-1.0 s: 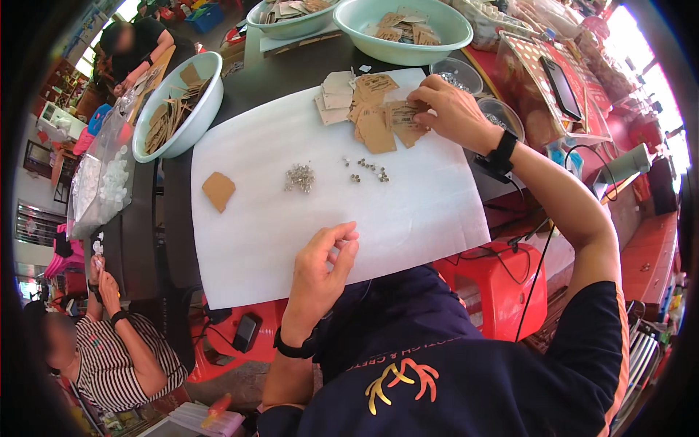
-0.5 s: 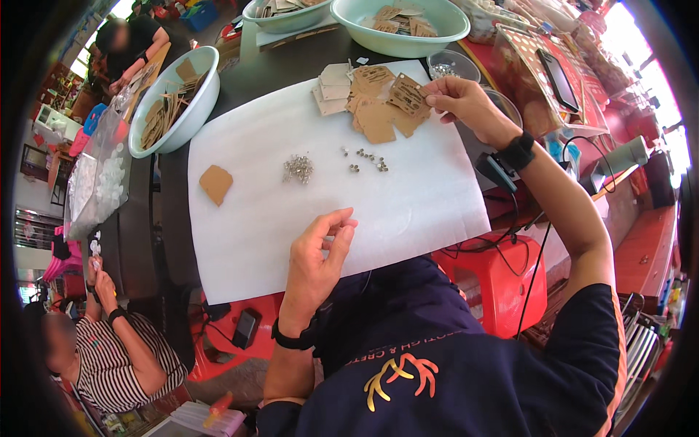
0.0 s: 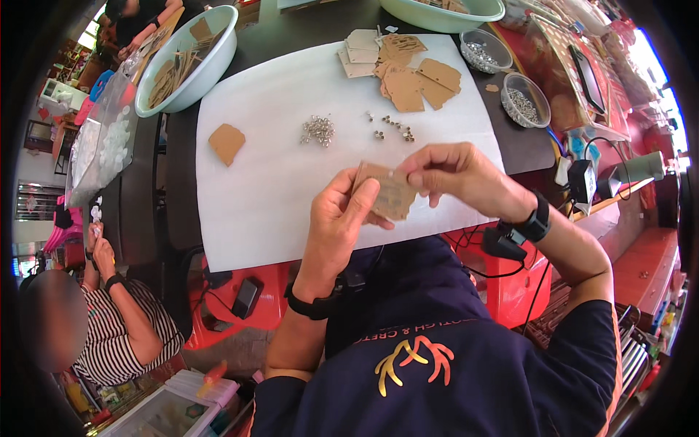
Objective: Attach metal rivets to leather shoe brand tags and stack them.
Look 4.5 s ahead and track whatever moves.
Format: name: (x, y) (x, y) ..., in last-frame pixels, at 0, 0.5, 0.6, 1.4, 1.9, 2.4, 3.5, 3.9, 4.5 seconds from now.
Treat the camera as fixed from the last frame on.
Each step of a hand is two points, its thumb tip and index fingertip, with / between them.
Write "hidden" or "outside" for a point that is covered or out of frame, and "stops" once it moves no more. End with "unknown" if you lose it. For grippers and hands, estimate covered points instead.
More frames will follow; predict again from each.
brown printed leather tag: (384, 191) (323, 204) (319, 206) (321, 205) (322, 189) (330, 199) (365, 190) (369, 197) (385, 200)
pale beige backing tag with holes: (362, 44) (362, 44) (362, 44) (358, 48) (373, 107) (391, 148) (363, 157) (360, 165) (368, 176)
left hand: (371, 183)/(381, 168) (318, 203)/(328, 186) (313, 202)/(322, 185) (312, 200)/(323, 184) (309, 185)/(324, 169) (319, 194)/(320, 177) (339, 199)/(357, 175) (344, 193)/(360, 180) (348, 187)/(343, 158)
right hand: (415, 176)/(403, 173) (377, 151)/(363, 135) (374, 106)/(363, 97) (363, 72)/(363, 65) (409, 92)/(404, 102) (440, 141)/(425, 150) (413, 210)/(411, 192) (404, 194)/(400, 174) (417, 185)/(409, 176)

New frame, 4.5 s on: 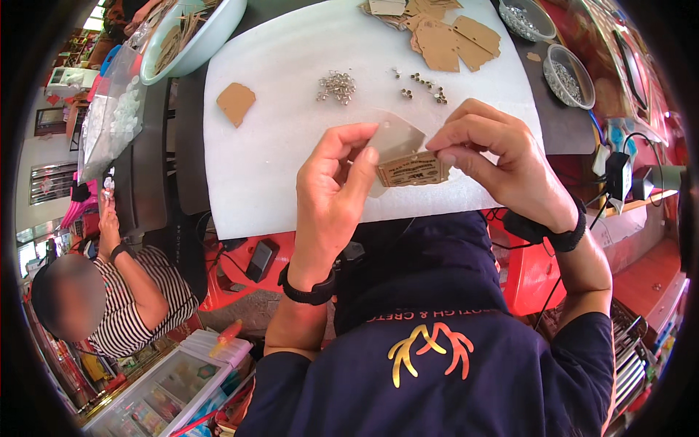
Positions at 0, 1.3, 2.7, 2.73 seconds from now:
brown printed leather tag: (412, 169) (395, 175) (388, 162) (389, 162)
pale beige backing tag with holes: (393, 140) (387, 156) stops
left hand: (369, 151)/(364, 117) (395, 159)/(402, 136) (385, 156)/(395, 122) (385, 156)/(395, 122)
right hand: (449, 155)/(441, 144) (419, 155)/(422, 135) (425, 145)/(427, 124) (425, 145)/(428, 126)

